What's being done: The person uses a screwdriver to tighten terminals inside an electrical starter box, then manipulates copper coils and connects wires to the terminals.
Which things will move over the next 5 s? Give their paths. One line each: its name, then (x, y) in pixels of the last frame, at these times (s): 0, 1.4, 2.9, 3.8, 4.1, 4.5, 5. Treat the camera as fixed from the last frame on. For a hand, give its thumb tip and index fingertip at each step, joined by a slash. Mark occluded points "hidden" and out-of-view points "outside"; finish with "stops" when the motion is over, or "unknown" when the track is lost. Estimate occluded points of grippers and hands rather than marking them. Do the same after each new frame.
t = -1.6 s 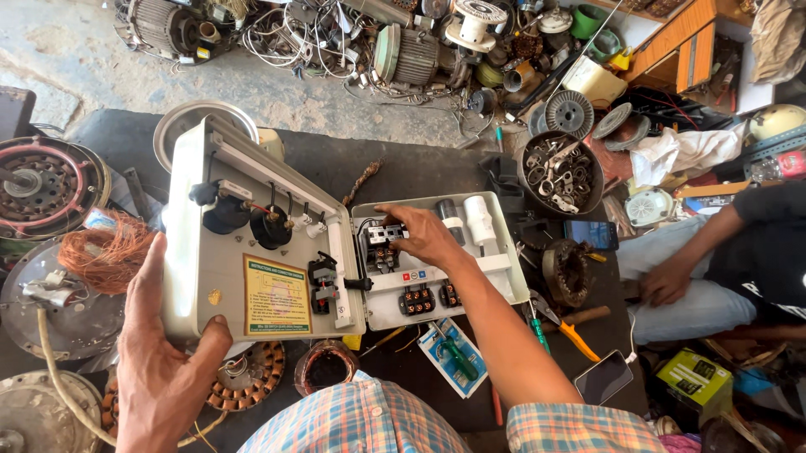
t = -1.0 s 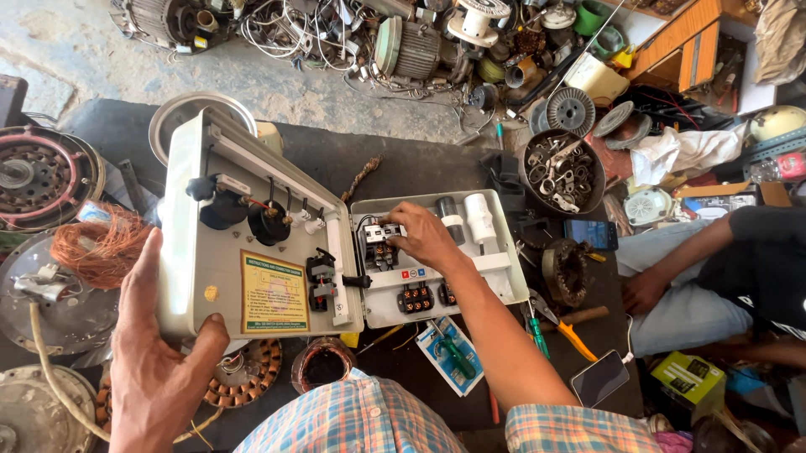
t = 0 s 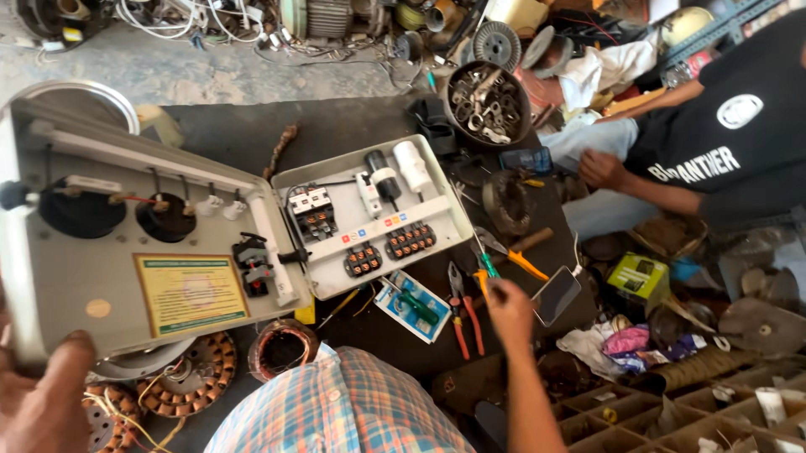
grey starter box with hinged lid: (233, 245) (249, 256) (250, 242) stops
left hand: (82, 334)/(69, 299) (75, 367)/(12, 343) (320, 206)/(303, 161) stops
right hand: (487, 289)/(490, 279) (342, 184)/(335, 174) (332, 189)/(340, 181) (330, 187)/(343, 182) (331, 185)/(345, 179) (338, 181)/(341, 177) (335, 186)/(346, 182)

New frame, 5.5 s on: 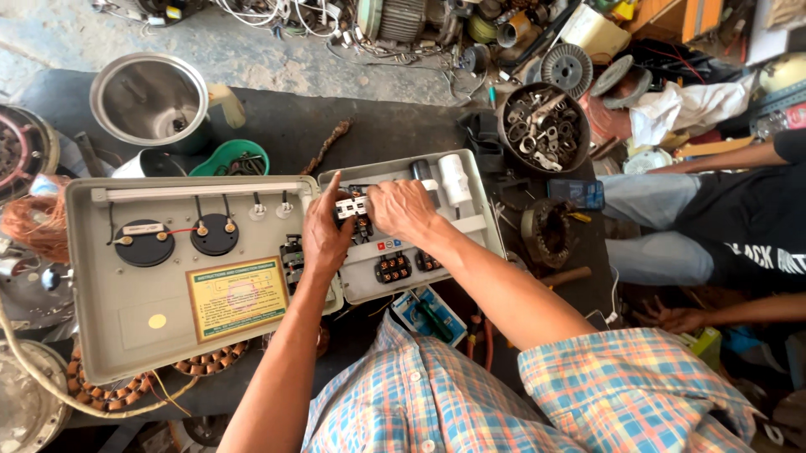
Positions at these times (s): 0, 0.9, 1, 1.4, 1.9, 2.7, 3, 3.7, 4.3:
blue screwdriver kit pack with green driver: (429, 317) (429, 317) (429, 317) (414, 316) (389, 329) (380, 335) stops
red-handled pliers: (480, 335) (480, 335) (480, 335) (480, 335) (480, 335) (435, 320) (427, 329) (400, 356) (400, 356)
left hand: (350, 220)/(336, 172) (348, 223)/(331, 173) (342, 229)/(326, 181) (318, 308)/(316, 282) (332, 329)/(334, 304) (301, 341)/(308, 313) (305, 335)/(313, 308) (282, 359)/(286, 335) (262, 364)/(257, 350)
right hand: (373, 198)/(380, 195) (488, 329)/(491, 318) (466, 338)/(473, 315) (426, 332)/(442, 300) (391, 346)/(410, 316) (425, 348)/(429, 319) (424, 341)/(436, 322) (463, 290)/(465, 282) (339, 211)/(329, 187)

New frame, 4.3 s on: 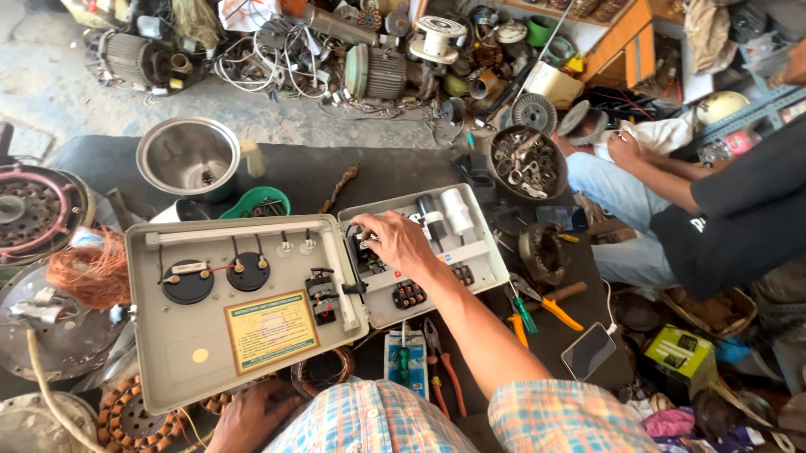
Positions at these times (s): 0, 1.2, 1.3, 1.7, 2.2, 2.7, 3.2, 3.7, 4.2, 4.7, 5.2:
left hand: (296, 400)/(287, 388) (288, 396)/(286, 390) (287, 396)/(285, 391) (285, 396)/(284, 392) (280, 401)/(276, 396) (280, 399)/(273, 393) (316, 393)/(314, 388) (360, 379)/(369, 365) (374, 371)/(368, 359) (384, 351)/(387, 326) (365, 393)/(368, 375)
right hand: (366, 240)/(356, 219) (355, 246)/(366, 235) (354, 247)/(364, 232) (356, 245)/(350, 233) (354, 244)/(352, 232) (352, 244)/(353, 231) (351, 244)/(353, 230) (350, 244)/(352, 229) (374, 242)/(376, 228) (462, 354)/(462, 339) (439, 362)/(433, 346)

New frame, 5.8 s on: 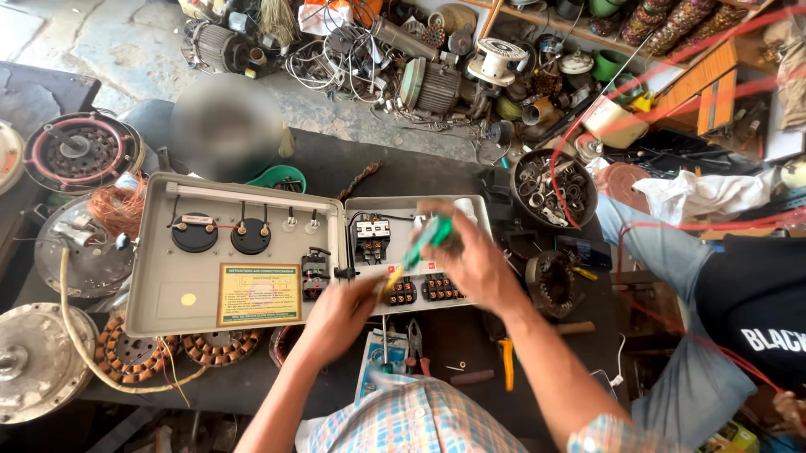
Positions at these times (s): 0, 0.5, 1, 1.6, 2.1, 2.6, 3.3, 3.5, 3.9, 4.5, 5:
green screwdriver with yellow shaft: (416, 254) (402, 192) (401, 188) (406, 188) (408, 190) (409, 189) (410, 188) (414, 189) (407, 192) (384, 187) (370, 192)
left hand: (373, 298)/(384, 273) (398, 220)/(391, 220) (396, 215)/(390, 216) (400, 217)/(395, 212) (403, 218)/(394, 214) (402, 216)/(396, 211) (399, 218)/(400, 207) (402, 219)/(399, 212) (398, 216)/(398, 213) (382, 206)/(373, 205) (371, 210)/(362, 208)
right hand: (421, 248)/(417, 214) (400, 196)/(391, 162) (397, 193)/(391, 158) (391, 190)/(390, 152) (391, 191)/(391, 150) (390, 193)/(395, 141) (395, 185)/(392, 146) (392, 189)/(393, 144) (394, 188)/(388, 156) (381, 190)/(367, 156) (368, 191)/(347, 167)

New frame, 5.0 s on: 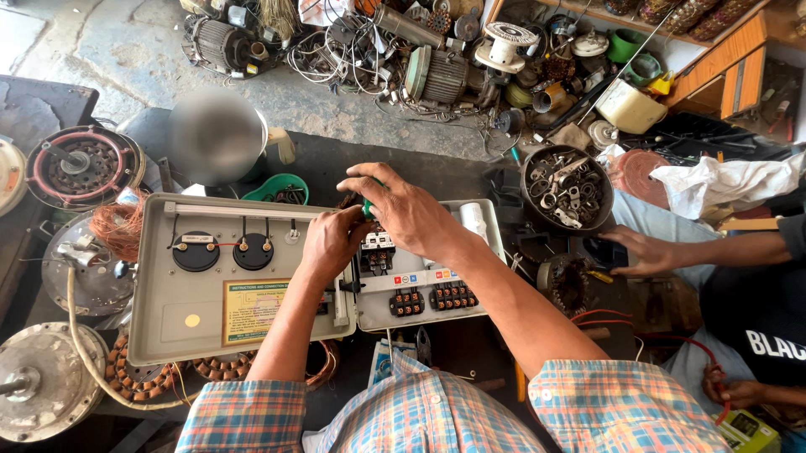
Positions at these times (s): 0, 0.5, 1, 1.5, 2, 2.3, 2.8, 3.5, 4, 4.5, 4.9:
green screwdriver with yellow shaft: (370, 208) (376, 206) (375, 204) (373, 205) (369, 204) (374, 201) (375, 204) (380, 205) (369, 206) (457, 222) (563, 258)
left hand: (373, 225)/(363, 222) (371, 225)/(367, 222) (373, 225)/(369, 222) (368, 226)/(367, 221) (368, 227)/(369, 219) (372, 227)/(369, 223) (372, 226)/(370, 219) (376, 229)/(374, 224) (369, 225)/(369, 221) (317, 256)/(316, 234) (314, 305)/(314, 287)
right hand: (368, 208)/(345, 185) (359, 213)/(354, 167) (357, 209)/(349, 166) (365, 207)/(341, 172) (361, 211)/(340, 174) (355, 212)/(351, 161) (355, 211)/(348, 170) (361, 208)/(353, 173) (357, 206)/(348, 179) (477, 224)/(479, 195) (584, 293)/(591, 283)

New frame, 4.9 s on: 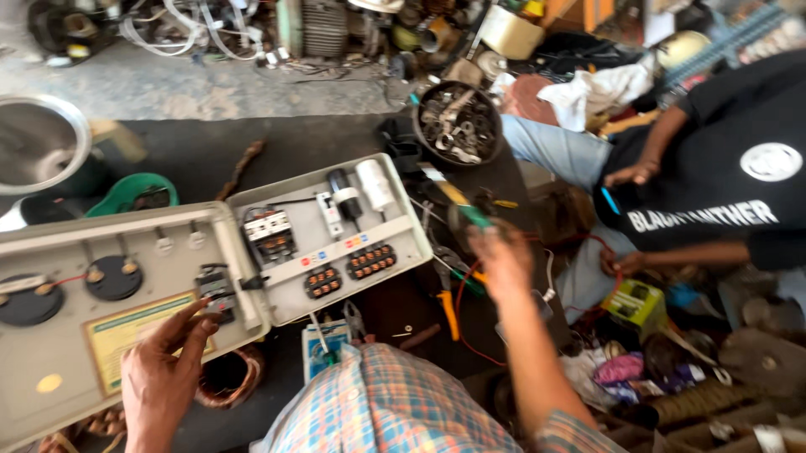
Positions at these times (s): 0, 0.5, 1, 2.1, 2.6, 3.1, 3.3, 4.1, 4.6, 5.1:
green screwdriver with yellow shaft: (462, 204) (421, 221) (421, 221) (421, 221) (421, 221) hidden hidden hidden hidden hidden
long red wire: (463, 296) (493, 247) (494, 251) (473, 261) (500, 246) (494, 270) (480, 277) (394, 309) (393, 325) (351, 299)
left hand: (206, 323)/(203, 303) (239, 336)/(236, 311) (260, 345)/(257, 321) (427, 302)/(432, 279) (405, 262)/(407, 208) (405, 287)/(411, 260) (378, 273)/(375, 208) (350, 292)/(346, 267) (361, 287)/(380, 288) (349, 286)/(361, 285)
right hand: (491, 232)/(495, 221) (494, 262)/(504, 247) (504, 230)/(505, 224) (498, 258)/(494, 247) (527, 279)/(536, 267) (367, 287)/(382, 271) (369, 267)/(370, 248) (422, 287)/(412, 280) (402, 339)/(400, 327) (354, 305)/(352, 284)

